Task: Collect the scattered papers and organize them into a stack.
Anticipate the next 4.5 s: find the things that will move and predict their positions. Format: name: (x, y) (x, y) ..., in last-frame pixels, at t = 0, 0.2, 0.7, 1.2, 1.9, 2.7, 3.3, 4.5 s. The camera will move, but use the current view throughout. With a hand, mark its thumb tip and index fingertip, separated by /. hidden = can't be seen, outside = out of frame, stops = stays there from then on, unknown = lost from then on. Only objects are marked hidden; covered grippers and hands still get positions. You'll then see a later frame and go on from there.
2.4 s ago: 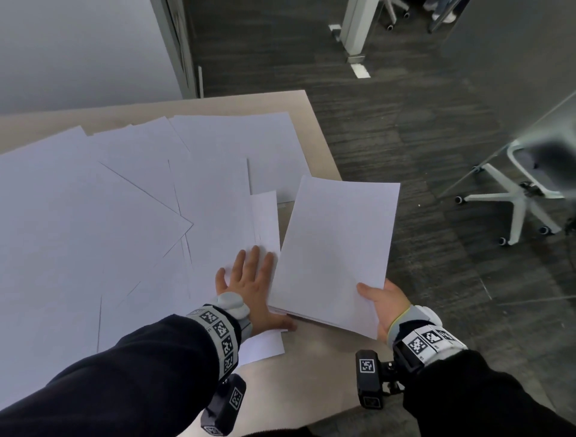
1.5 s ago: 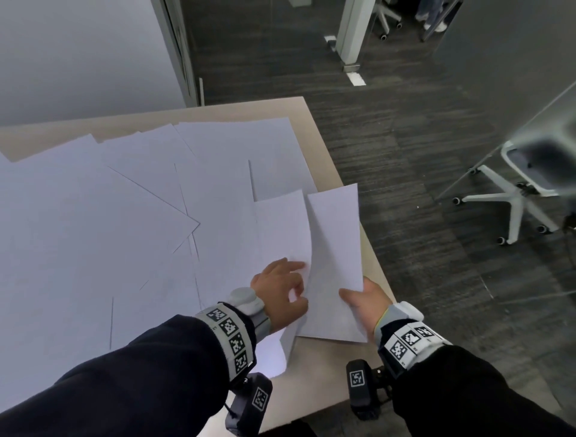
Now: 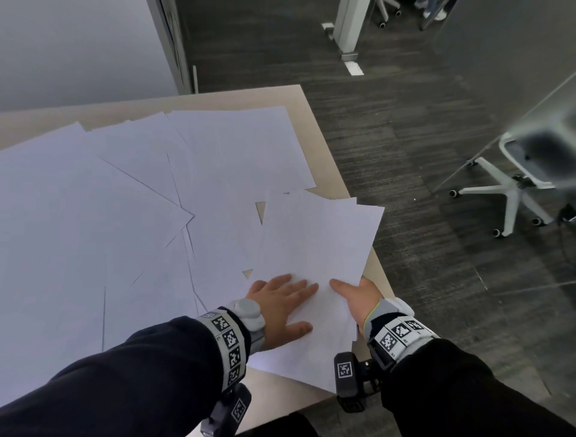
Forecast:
stack of white paper: (311, 279) (313, 281) (326, 226) (308, 219) (281, 275) (269, 272) (301, 215) (338, 229)
left hand: (308, 322)/(315, 280) (292, 292)/(291, 252) (288, 224)/(283, 217) (267, 203)/(265, 192) (238, 260)/(235, 257) (239, 269)/(236, 263) (256, 228)/(255, 217) (301, 241)/(295, 222)
right hand: (330, 279)/(330, 277) (338, 283)/(336, 277) (353, 249)/(351, 243) (341, 265)/(339, 255) (352, 286)/(349, 290) (329, 275)/(324, 278) (332, 244)/(333, 226) (349, 252)/(359, 236)

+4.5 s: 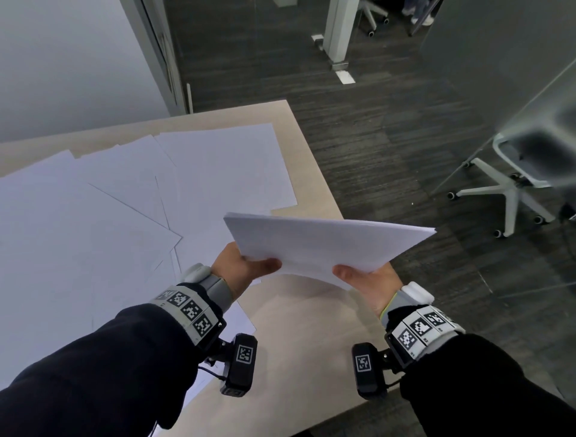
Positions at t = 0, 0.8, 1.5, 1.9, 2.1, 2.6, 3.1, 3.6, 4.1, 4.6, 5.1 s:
stack of white paper: (322, 247) (324, 288) (335, 250) (331, 248) (331, 248) (331, 249) (332, 248) (331, 255) (326, 248) (326, 247) (331, 253)
white paper sheet: (227, 171) (227, 171) (227, 171) (227, 171) (229, 171) (231, 166) (232, 174) (318, 224) hidden hidden hidden
white paper sheet: hidden hidden hidden hidden hidden hidden hidden (220, 174) (220, 174) (219, 181) (285, 211)
left hand: (284, 262)/(278, 242) (279, 281)/(276, 285) (256, 224)/(240, 191) (254, 209)/(224, 186) (252, 209)/(227, 195) (251, 217)/(237, 195) (241, 200)/(238, 203) (302, 265)/(316, 253) (270, 230)/(258, 205) (230, 218)/(203, 201) (284, 252)/(268, 226)
right hand: (335, 269)/(344, 253) (352, 285)/(347, 286) (362, 255)/(359, 254) (359, 252)/(356, 251) (359, 252)/(357, 251) (358, 254)/(356, 252) (358, 253)/(357, 253) (367, 233)/(360, 248) (353, 257)/(350, 257) (350, 253)/(349, 254) (353, 249)/(351, 250)

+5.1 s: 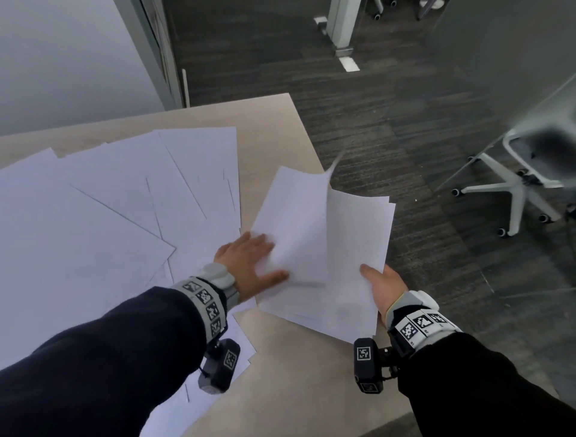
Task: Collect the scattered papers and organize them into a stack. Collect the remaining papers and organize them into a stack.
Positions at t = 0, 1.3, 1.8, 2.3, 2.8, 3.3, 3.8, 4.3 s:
stack of white paper: (337, 266) (322, 267) (298, 275) (307, 266) (317, 218) (308, 260) (308, 289) (298, 280)
white paper sheet: (207, 248) (207, 256) (292, 274) hidden hidden hidden hidden hidden
left hand: (288, 270)/(270, 236) (224, 286)/(207, 258) (301, 332)/(284, 277) (265, 275)/(230, 236) (259, 247)/(259, 224) (260, 273)/(263, 261) (256, 291)/(252, 289) (123, 314)/(94, 287)
right hand: (361, 263)/(358, 263) (357, 283)/(349, 272) (327, 272)/(324, 272) (333, 285)/(330, 274) (335, 268)/(338, 254) (341, 278)/(336, 269) (350, 287)/(351, 272) (268, 275)/(263, 274)

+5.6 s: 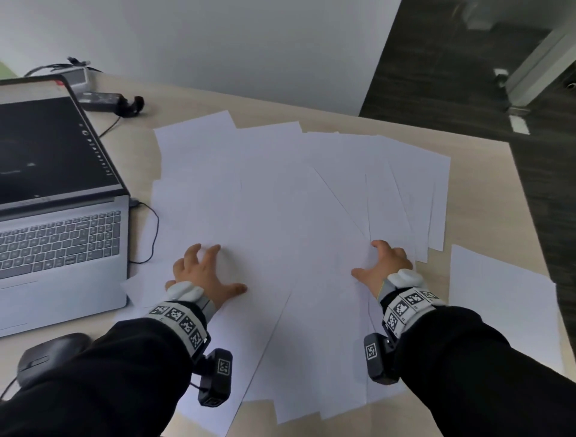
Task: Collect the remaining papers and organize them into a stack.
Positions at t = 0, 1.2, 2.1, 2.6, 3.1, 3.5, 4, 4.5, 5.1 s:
second bundle of white paper: (284, 243) (298, 290) (378, 294) (340, 294) (336, 304) (333, 315) (324, 303) (287, 296) (280, 295)
left hand: (244, 286)/(216, 246) (285, 251)/(257, 230) (272, 309)/(249, 244) (277, 280)/(268, 257) (280, 283)/(287, 279) (290, 279)/(290, 281) (290, 289)/(298, 275) (246, 271)/(244, 261) (243, 270)/(244, 269)
right hand: (354, 270)/(375, 245) (346, 313)/(343, 314) (399, 324)/(403, 314) (384, 322)/(382, 318) (389, 329)/(387, 314) (384, 340)/(380, 338) (374, 320)/(386, 301) (324, 312)/(319, 311) (313, 313)/(313, 309)

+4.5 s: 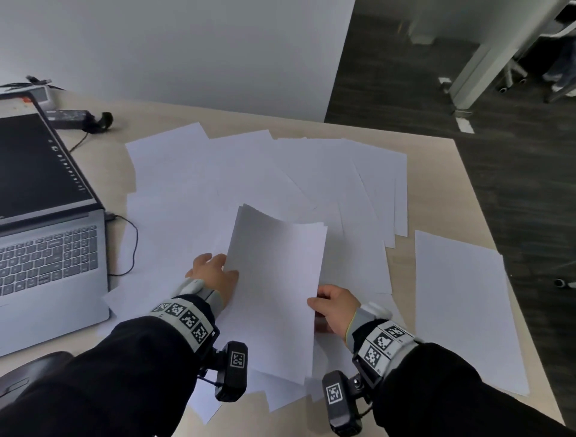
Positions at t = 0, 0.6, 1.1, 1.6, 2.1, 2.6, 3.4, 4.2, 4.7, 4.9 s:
stack of white paper: (465, 306) (465, 306) (465, 306) (465, 306) (465, 306) (465, 306) (478, 309) (461, 284) stops
second bundle of white paper: (273, 293) (265, 293) (278, 300) (333, 216) (360, 251) (457, 307) hidden hidden hidden hidden
left hand: (231, 272)/(228, 264) (228, 270)/(228, 269) (244, 274)/(237, 267) (283, 233)/(285, 216) (323, 256)/(323, 257) (415, 292)/(414, 282) (436, 298)/(424, 279) (248, 271)/(210, 238) (217, 274)/(187, 239) (213, 270)/(188, 240)
right hand: (309, 301)/(304, 301) (298, 303)/(298, 300) (313, 300)/(307, 291) (363, 262)/(365, 255) (390, 282)/(390, 265) (501, 329)/(500, 310) (527, 323)/(518, 312) (353, 261)/(349, 260) (291, 211)/(299, 200) (281, 209)/(299, 195)

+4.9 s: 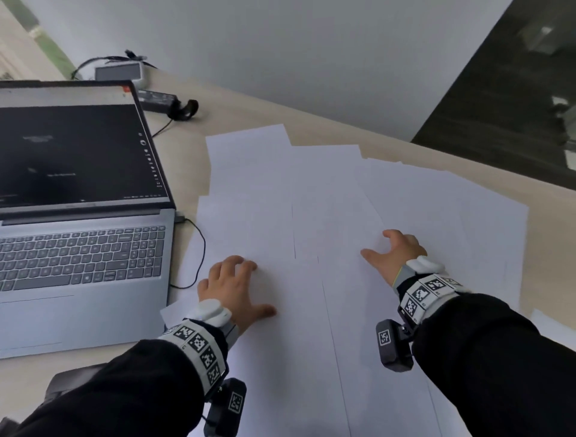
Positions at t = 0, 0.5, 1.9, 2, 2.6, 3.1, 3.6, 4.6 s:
third bundle of white paper: (279, 347) (283, 329) (349, 319) (349, 318) (383, 301) (391, 305) (384, 310) (494, 323)
white paper sheet: hidden hidden (270, 263) (270, 263) (270, 263) (279, 288) (300, 273) hidden
left hand: (277, 307)/(255, 262) (276, 289)/(254, 250) (355, 267)/(335, 234) (334, 258)/(306, 222) (284, 283)/(253, 246) (306, 332)/(278, 257) (297, 271)/(280, 264) (393, 326)/(365, 267)
right hand: (364, 249)/(385, 234) (358, 252)/(390, 233) (408, 343)/(406, 334) (411, 346)/(407, 336) (436, 345)/(432, 334) (446, 354)/(439, 340) (427, 356)/(426, 339) (547, 376)/(541, 362)

